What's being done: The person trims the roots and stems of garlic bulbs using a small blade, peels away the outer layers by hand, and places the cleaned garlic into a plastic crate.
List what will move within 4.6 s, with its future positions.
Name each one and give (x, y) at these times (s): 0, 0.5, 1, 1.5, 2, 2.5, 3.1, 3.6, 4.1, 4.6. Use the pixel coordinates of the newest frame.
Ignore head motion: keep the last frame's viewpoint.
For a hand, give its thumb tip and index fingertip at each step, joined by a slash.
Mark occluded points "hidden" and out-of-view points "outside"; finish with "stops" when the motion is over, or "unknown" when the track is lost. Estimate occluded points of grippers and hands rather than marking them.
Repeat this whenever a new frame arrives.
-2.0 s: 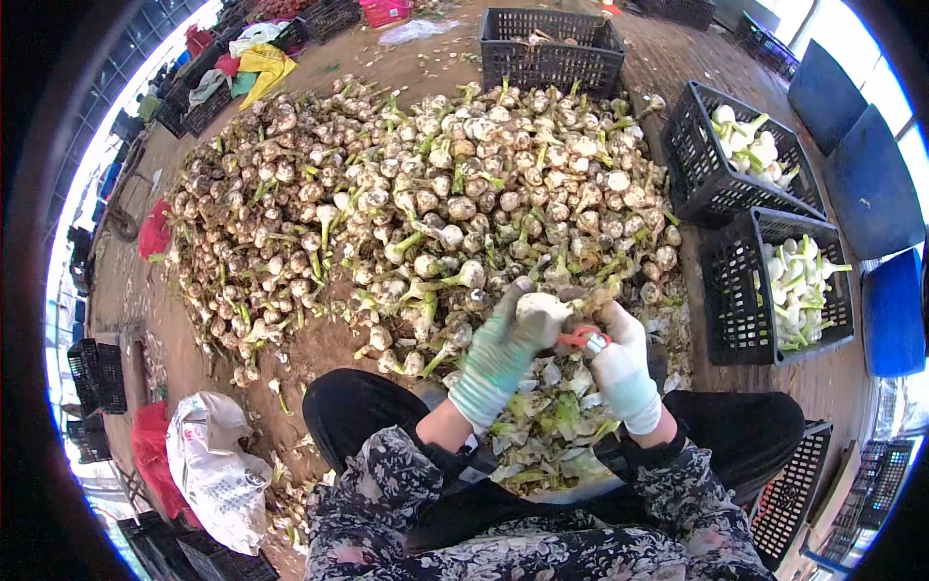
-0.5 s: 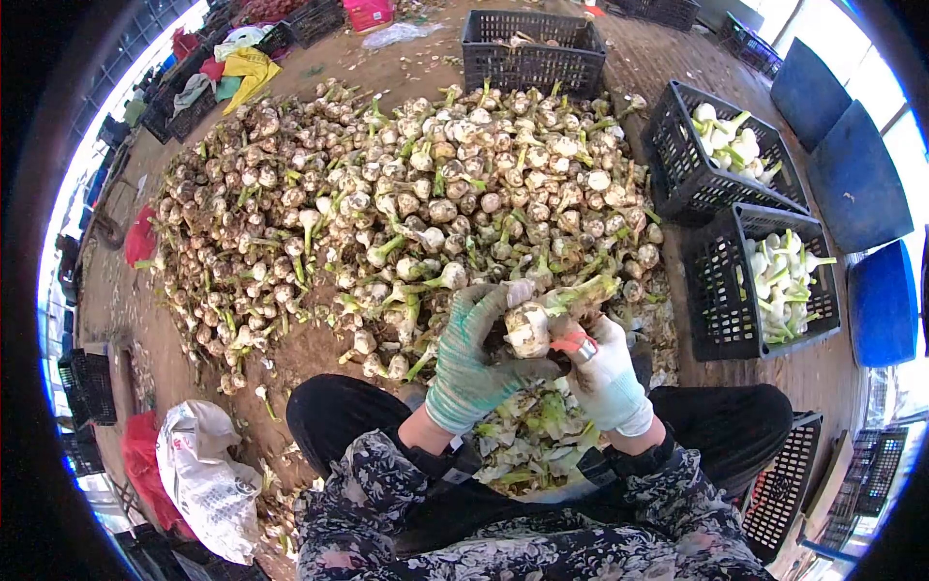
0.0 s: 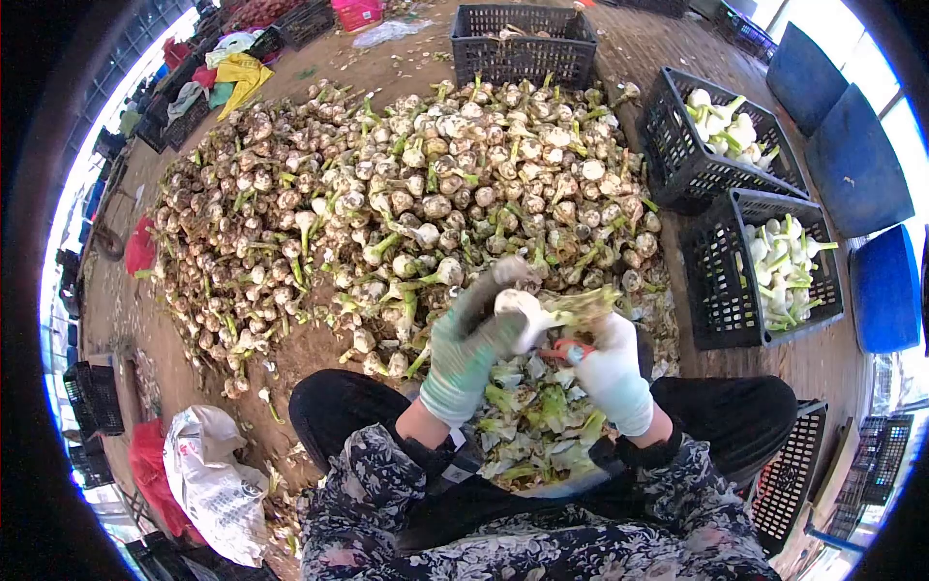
small orange-handled blade: (568, 352) (610, 357) (592, 357) (576, 356) (587, 362) (590, 357) (571, 389) (551, 377) (636, 243) (609, 233)
garlic bulb with green stem: (520, 314) (534, 354) (528, 360) (527, 354) (531, 358) (528, 337) (463, 337) (498, 334) hidden hidden
left hand: (535, 327)/(512, 273) (526, 365)/(548, 315) (538, 395)/(551, 327) (543, 382)/(536, 298) (542, 388)/(537, 308) (544, 363)/(528, 283) (450, 291)/(462, 259) (481, 291)/(491, 265) (460, 276)/(469, 264) (498, 283)/(518, 290)
right hand: (556, 340)/(556, 315) (596, 352)/(582, 328) (596, 328)/(588, 312) (555, 345)/(548, 334) (568, 364)/(555, 349) (576, 342)/(571, 318) (569, 389)/(571, 348) (540, 369)/(552, 293) (632, 242)/(640, 223) (613, 216)/(592, 195)

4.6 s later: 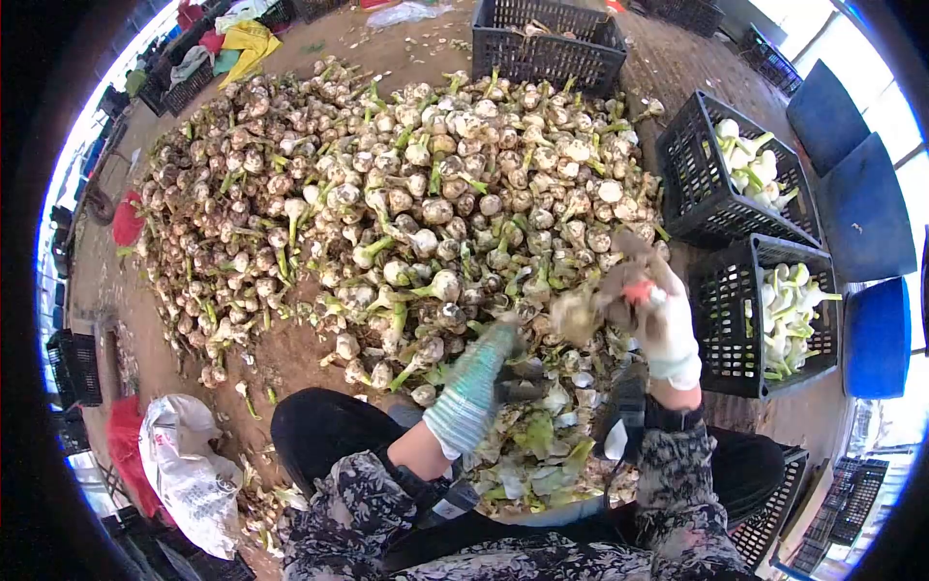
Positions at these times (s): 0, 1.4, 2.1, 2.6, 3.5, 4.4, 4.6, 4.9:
small orange-handled blade: (639, 292) (574, 405) (591, 425) (659, 356) (585, 420) (554, 400) (519, 418) (542, 425)
garlic bulb with green stem: (575, 317) (524, 393) (528, 392) (534, 408) (538, 407) (481, 395) stops
left hand: (506, 330)/(524, 333) (550, 418)/(517, 352) (543, 422)/(544, 361) (534, 447)/(542, 356) (539, 430)/(543, 351) (456, 331)/(483, 308) (452, 332)/(485, 317) (462, 331)/(481, 317)
right hand: (649, 278)/(623, 240) (563, 404)/(549, 358) (576, 416)/(570, 391) (641, 366)/(638, 341) (568, 413)/(567, 391) (536, 400)/(535, 383) (508, 408)/(518, 373) (521, 417)/(522, 396)

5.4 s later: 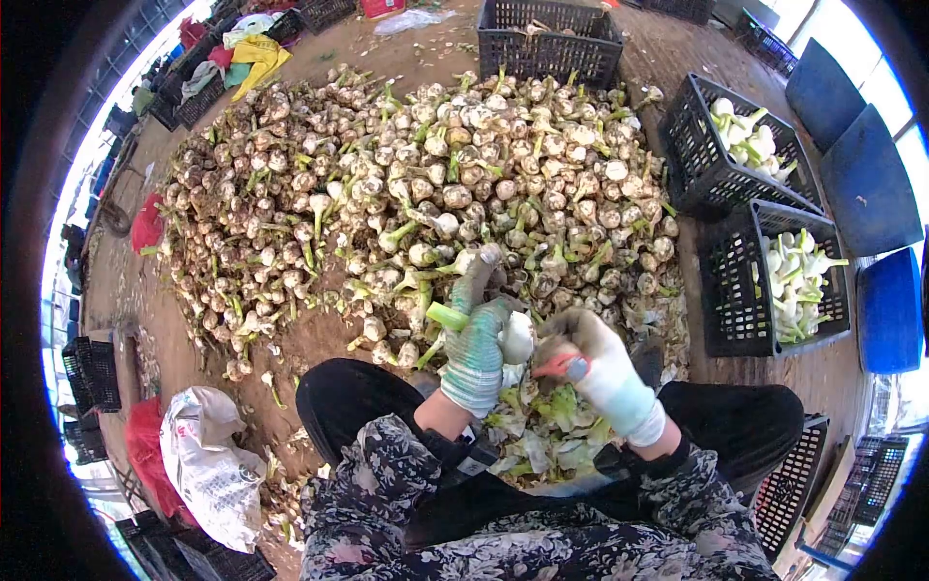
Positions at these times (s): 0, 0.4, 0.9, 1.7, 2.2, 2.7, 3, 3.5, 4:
small orange-handled blade: (560, 367) (581, 339) (568, 345) (588, 344) (582, 379) (725, 212) (625, 174) (568, 262) (649, 254)
garlic bulb with green stem: (514, 337) (513, 343) (519, 344) (516, 317) (553, 337) (700, 194) hidden hidden hidden
left hand: (501, 313)/(491, 263) (502, 312)/(494, 253) (506, 311)/(494, 253) (497, 271)/(508, 264) (537, 283)/(540, 293) (541, 281)/(537, 270) (541, 293)/(541, 285) (507, 254)/(533, 267) (563, 288)/(550, 281)
right hand: (544, 351)/(551, 329) (570, 331)/(565, 318) (562, 344)/(558, 331) (589, 342)/(589, 317) (569, 386)/(562, 358) (699, 203)/(680, 191) (630, 163)/(631, 146) (560, 243)/(569, 224) (651, 248)/(632, 221)

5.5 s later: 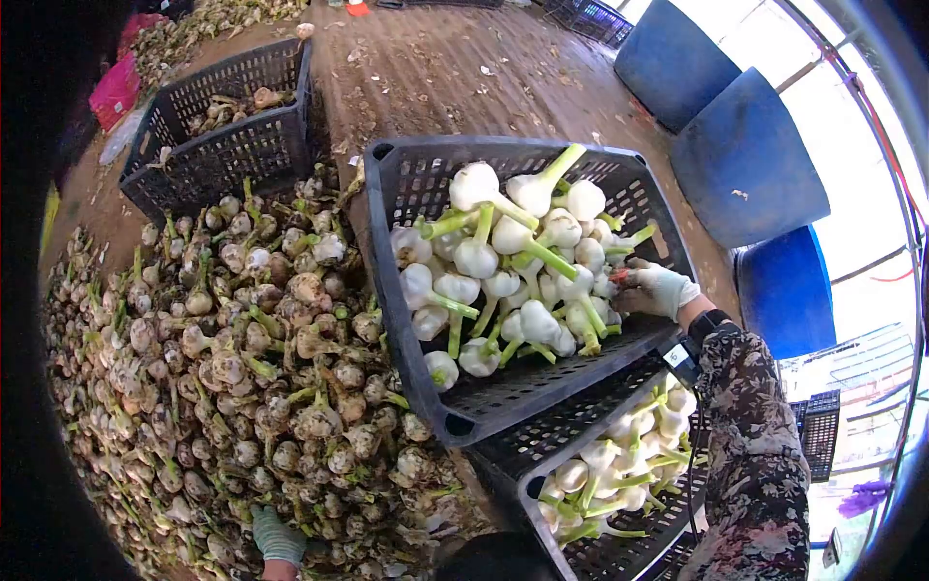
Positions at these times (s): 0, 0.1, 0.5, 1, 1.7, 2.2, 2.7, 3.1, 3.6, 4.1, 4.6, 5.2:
small orange-handled blade: (620, 275) (619, 274) (628, 256) (660, 240) (693, 387) outside hidden hidden hidden hidden hidden hidden
garlic bulb with green stem: hidden hidden hidden (641, 265) (692, 401) hidden hidden hidden hidden hidden hidden hidden
left hand: (305, 527)/(272, 508) (304, 529)/(272, 510) (298, 533)/(275, 516) (296, 526)/(272, 512) (299, 527)/(270, 508) outside/(200, 578) unknown
right hand: (618, 293)/(610, 279) (618, 278)/(607, 268) (630, 255)/(608, 255) (665, 235)/(648, 233) (679, 386)/(668, 369) unknown

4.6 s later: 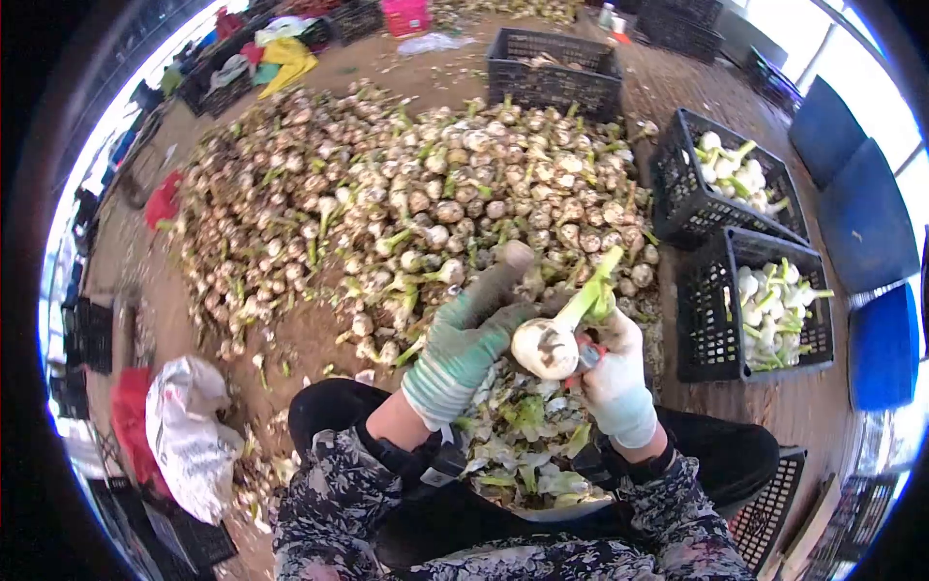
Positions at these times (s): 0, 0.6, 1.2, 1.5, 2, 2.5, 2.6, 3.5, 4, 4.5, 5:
small orange-handled blade: (584, 357) (605, 451) (573, 417) (577, 376) (585, 357) (584, 335) (589, 347) (544, 368) (551, 363) (538, 384) (526, 390)
garlic bulb with green stem: (544, 347) (569, 390) (496, 378) (523, 375) (533, 379) (534, 368) (527, 363) (499, 376) (491, 374) (498, 370) (499, 364)
left hand: (521, 311)/(519, 267) (573, 413)/(566, 339) (507, 417)/(508, 334) (524, 403)/(530, 328) (534, 399)/(542, 340) (535, 389)/(525, 326) (528, 383)/(516, 325) (480, 325)/(504, 357) (478, 330)/(495, 356) (480, 328)/(496, 319) (495, 320)/(492, 301)
right hand: (563, 336)/(566, 302) (618, 432)/(620, 419) (565, 423)/(567, 408) (566, 372)/(550, 352) (569, 368)/(559, 357) (562, 353)/(558, 343) (573, 359)/(567, 347) (531, 362)/(525, 368) (538, 353)/(533, 348) (524, 371)/(525, 365) (519, 372)/(523, 351)

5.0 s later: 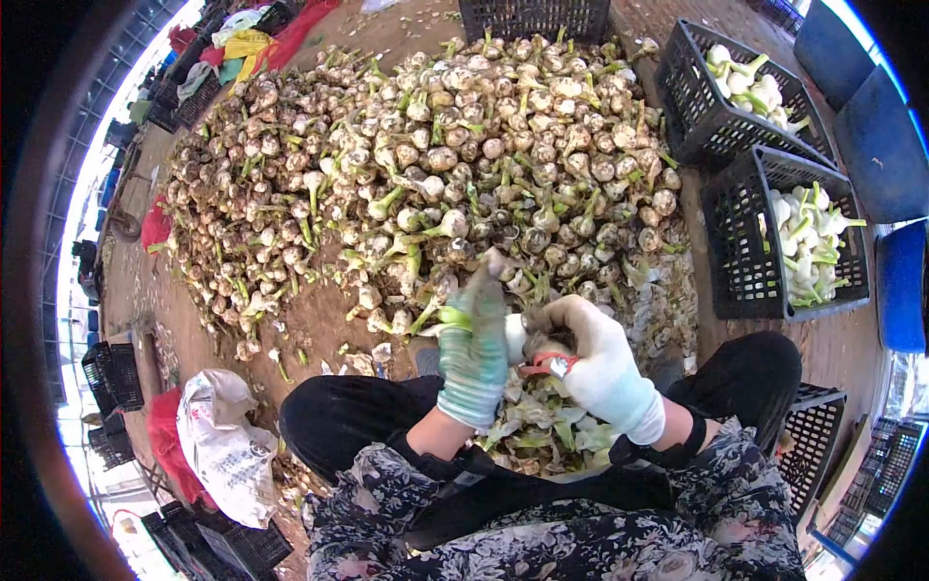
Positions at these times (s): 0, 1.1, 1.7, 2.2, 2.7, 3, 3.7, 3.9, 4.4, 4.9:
small orange-handled blade: (549, 365) (655, 226) (631, 266) (609, 300) (616, 430) (620, 403) (615, 422) (615, 426) (624, 427) (616, 432)
garlic bulb with green stem: hidden hidden hidden (581, 302) (519, 372) (532, 379) (560, 401) (555, 394) (561, 395) (565, 386)
left hand: (499, 284)/(494, 258) (583, 455)/(577, 453) (569, 452)/(549, 465) (539, 286)/(578, 309) (533, 394)/(506, 340) (544, 411)/(516, 345) (587, 436)/(557, 380) (573, 431)/(543, 371) (591, 432)/(558, 364) (577, 415)/(565, 355)
right hand: (538, 344)/(540, 316) (661, 229)/(637, 228) (589, 307)/(585, 288) (598, 319)/(582, 284) (626, 440)/(588, 347) (613, 404)/(588, 370) (627, 426)/(595, 380) (610, 417)/(597, 376) (625, 414)/(607, 379) (598, 417)/(600, 391)

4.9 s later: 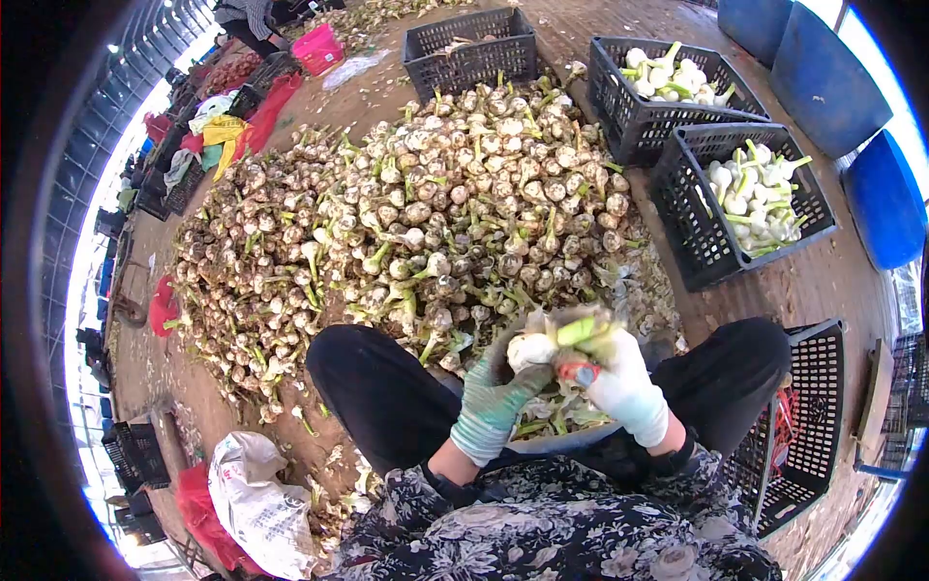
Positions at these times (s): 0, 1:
small orange-handled blade: (576, 373) (555, 346)
garlic bulb with green stem: (531, 352) (643, 282)
left hand: (542, 366)/(525, 326) (522, 358)/(527, 340)
right hand: (556, 362)/(555, 345) (553, 341)/(543, 319)

